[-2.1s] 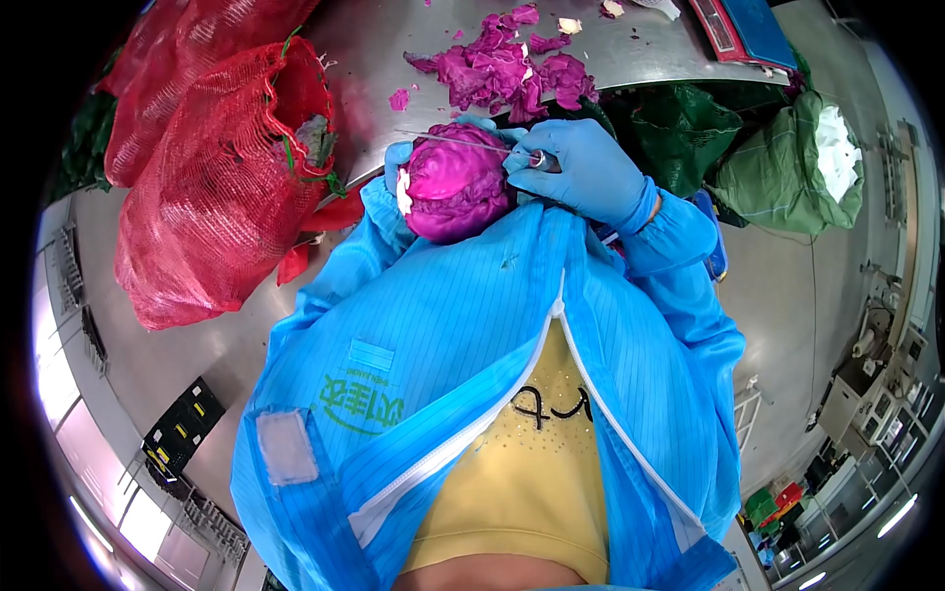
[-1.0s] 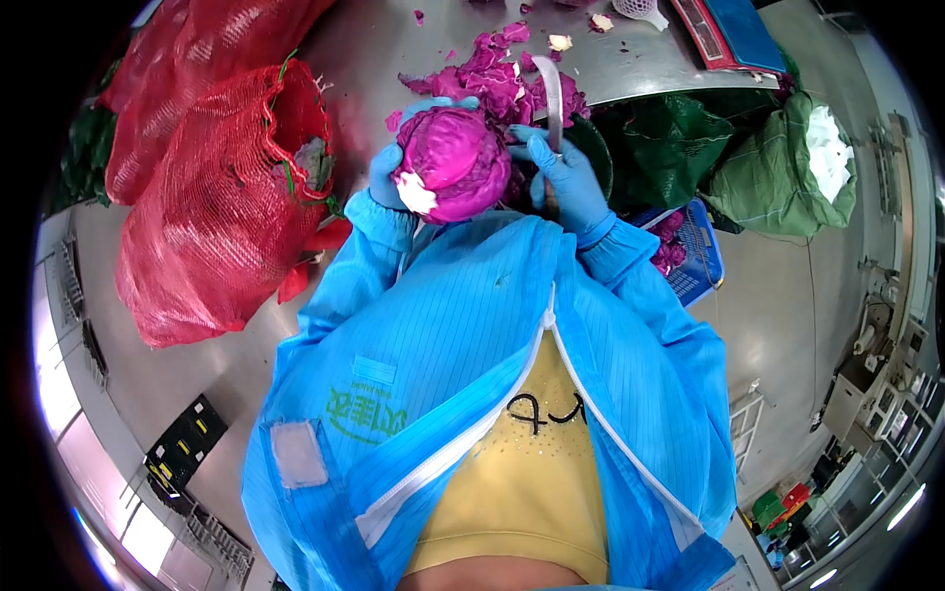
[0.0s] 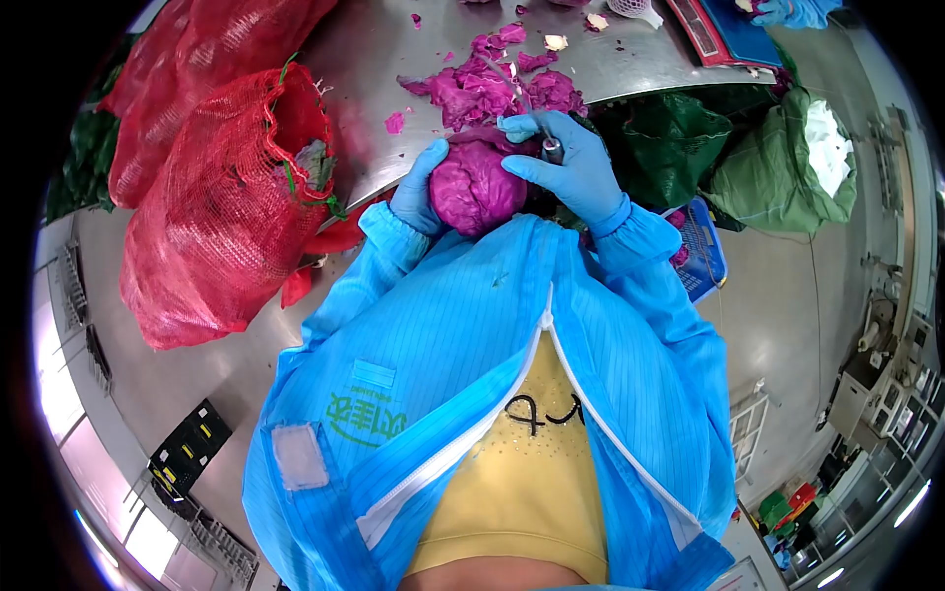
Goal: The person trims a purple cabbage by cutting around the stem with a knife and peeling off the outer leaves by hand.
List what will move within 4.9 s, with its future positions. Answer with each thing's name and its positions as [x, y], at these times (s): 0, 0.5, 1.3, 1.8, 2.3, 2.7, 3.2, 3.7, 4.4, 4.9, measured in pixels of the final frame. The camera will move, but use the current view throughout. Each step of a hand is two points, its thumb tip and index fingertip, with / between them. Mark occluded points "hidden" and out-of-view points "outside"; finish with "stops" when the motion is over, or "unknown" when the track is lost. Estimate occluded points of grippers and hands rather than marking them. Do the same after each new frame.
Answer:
purple cabbage: [478, 183] [482, 191] [487, 197] [491, 197] [496, 196] [499, 199] [499, 202] [497, 205] [501, 209] [500, 215]
curved knife: [533, 117] [504, 149] [548, 110] [503, 145] [491, 154] [492, 156] [512, 144] [490, 163] [546, 161] [527, 173]
left hand: [435, 137]/[484, 140] [451, 144]/[481, 142] [489, 151]/[507, 140] [492, 142]/[504, 138] [507, 133]/[520, 138] [517, 138]/[522, 148] [512, 155]/[521, 146] [520, 158]/[527, 158] [525, 164]/[532, 160] [531, 167]/[536, 167]
right hand: [510, 163]/[511, 126] [511, 150]/[518, 136] [529, 154]/[534, 142] [526, 165]/[519, 145] [529, 158]/[526, 145] [532, 159]/[528, 146] [534, 169]/[534, 158] [538, 171]/[537, 159] [543, 175]/[547, 165] [546, 188]/[549, 176]

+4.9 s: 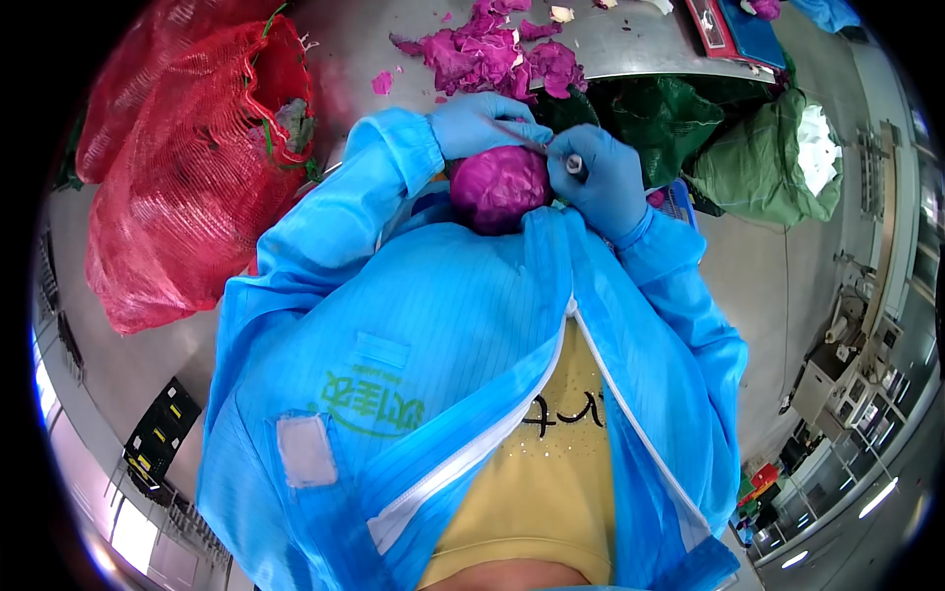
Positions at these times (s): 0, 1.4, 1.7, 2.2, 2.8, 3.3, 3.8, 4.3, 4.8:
purple cabbage: [499, 186] [505, 184] [505, 187] [497, 172] [501, 174] [512, 171] stops
curved knife: [534, 145] [516, 145] [536, 157] [620, 141] [566, 133] [587, 132] [580, 136] [564, 122] [601, 127]
left hand: [535, 139]/[537, 139] [541, 133]/[535, 136] [550, 140]/[538, 141] [533, 117]/[529, 126] [534, 138]/[543, 129] [558, 137]/[554, 132] [555, 128]/[545, 118] [553, 130]/[549, 123] [548, 126]/[535, 118]
right hand: [553, 162]/[558, 151] [558, 161]/[561, 148] [558, 178]/[569, 163] [582, 166]/[600, 165] [561, 164]/[565, 143] [570, 165]/[579, 150] [562, 171]/[571, 154] [562, 161]/[567, 153] [583, 154]/[587, 147]

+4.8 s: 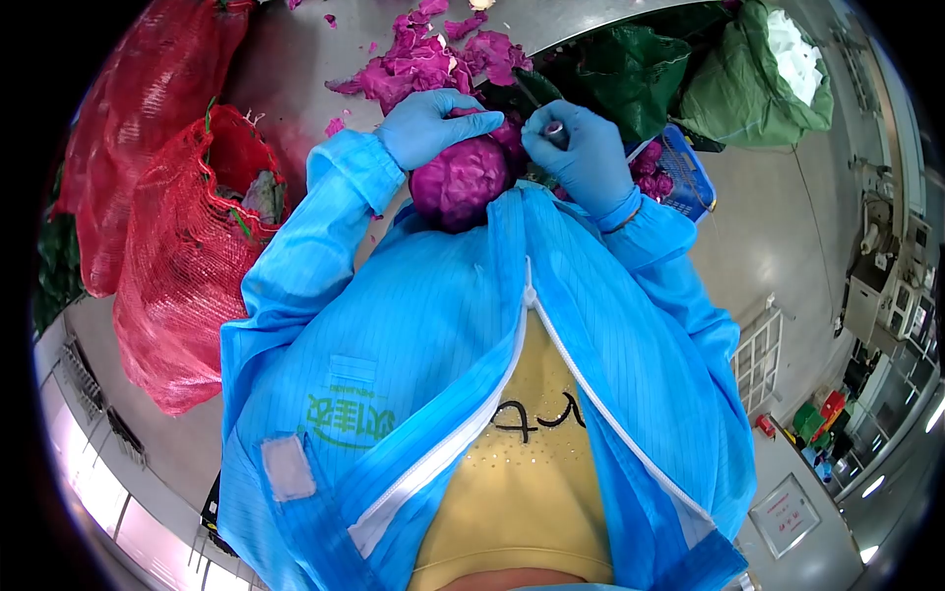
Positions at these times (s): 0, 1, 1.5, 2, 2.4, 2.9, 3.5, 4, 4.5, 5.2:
purple cabbage: [461, 177] [464, 176] [462, 176] [461, 177] [466, 176] [459, 166] [438, 164] [419, 179] [344, 144] [351, 144]
curved knife: [537, 106] [444, 122] [454, 105] [456, 114] [439, 139] [571, 108] [471, 103] [440, 120] [425, 78] [410, 86]
left hand: [489, 123]/[480, 117] [469, 120]/[483, 123] [464, 121]/[483, 115] [465, 122]/[478, 112] [465, 127]/[480, 117] [461, 98]/[486, 110] [368, 105]/[403, 126] [426, 228]/[364, 142] [344, 182]/[311, 130] [297, 165]/[346, 130]
right hand: [528, 140]/[531, 132] [491, 128]/[486, 114] [496, 128]/[493, 115] [489, 132]/[491, 117] [497, 128]/[494, 116] [541, 118]/[548, 110] [468, 105]/[440, 116] [421, 127]/[427, 149] [398, 84]/[403, 115] [392, 88]/[399, 120]

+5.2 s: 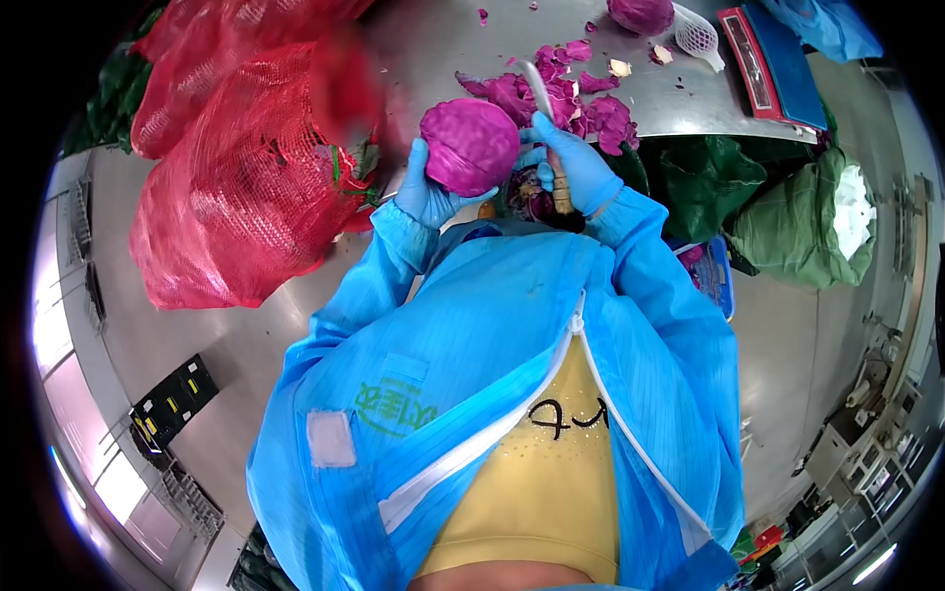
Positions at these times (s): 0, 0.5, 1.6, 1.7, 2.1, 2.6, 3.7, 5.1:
purple cabbage: [470, 145] [454, 141] [468, 136] [469, 137] [472, 133] [475, 126] [476, 132] [481, 133]
curved knife: [548, 123] [554, 135] [484, 123] [483, 122] [489, 114] [493, 110] [500, 112] [505, 100]
left hand: [418, 139]/[465, 129] [404, 130]/[452, 131] [500, 159]/[435, 121] [503, 160]/[436, 121] [502, 155]/[440, 115] [506, 149]/[442, 109] [501, 159]/[446, 111] [507, 158]/[445, 115]
right hand: [534, 117]/[521, 146] [540, 154]/[536, 134] [493, 140]/[497, 111] [493, 138]/[496, 110] [491, 129]/[496, 103] [491, 123]/[500, 98] [499, 129]/[502, 104] [507, 117]/[509, 110]

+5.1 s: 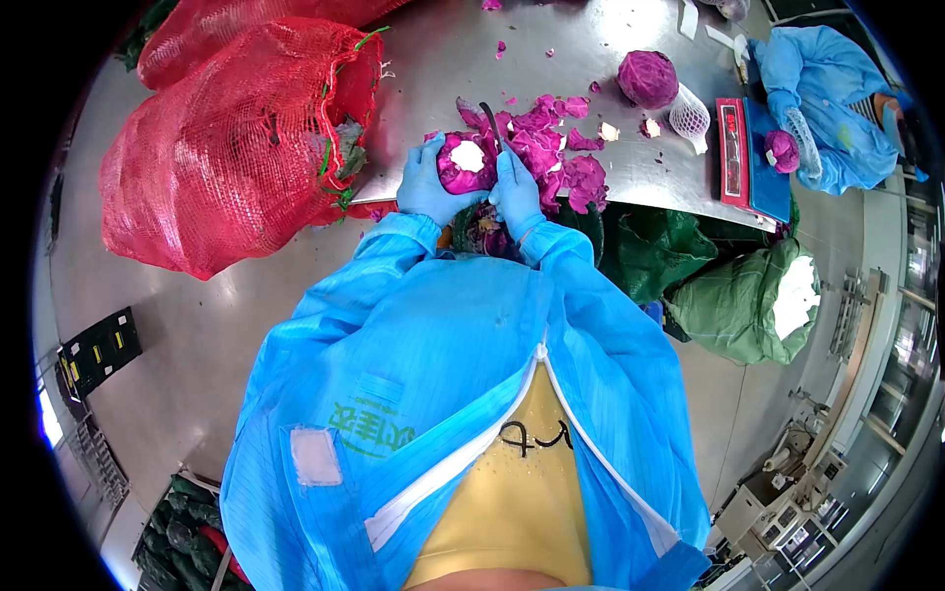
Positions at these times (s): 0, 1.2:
purple cabbage: [467, 164] [441, 162]
curved knife: [498, 139] [550, 135]
left hand: [484, 194]/[438, 137] [462, 186]/[413, 140]
right hand: [495, 156]/[497, 148] [509, 155]/[518, 145]

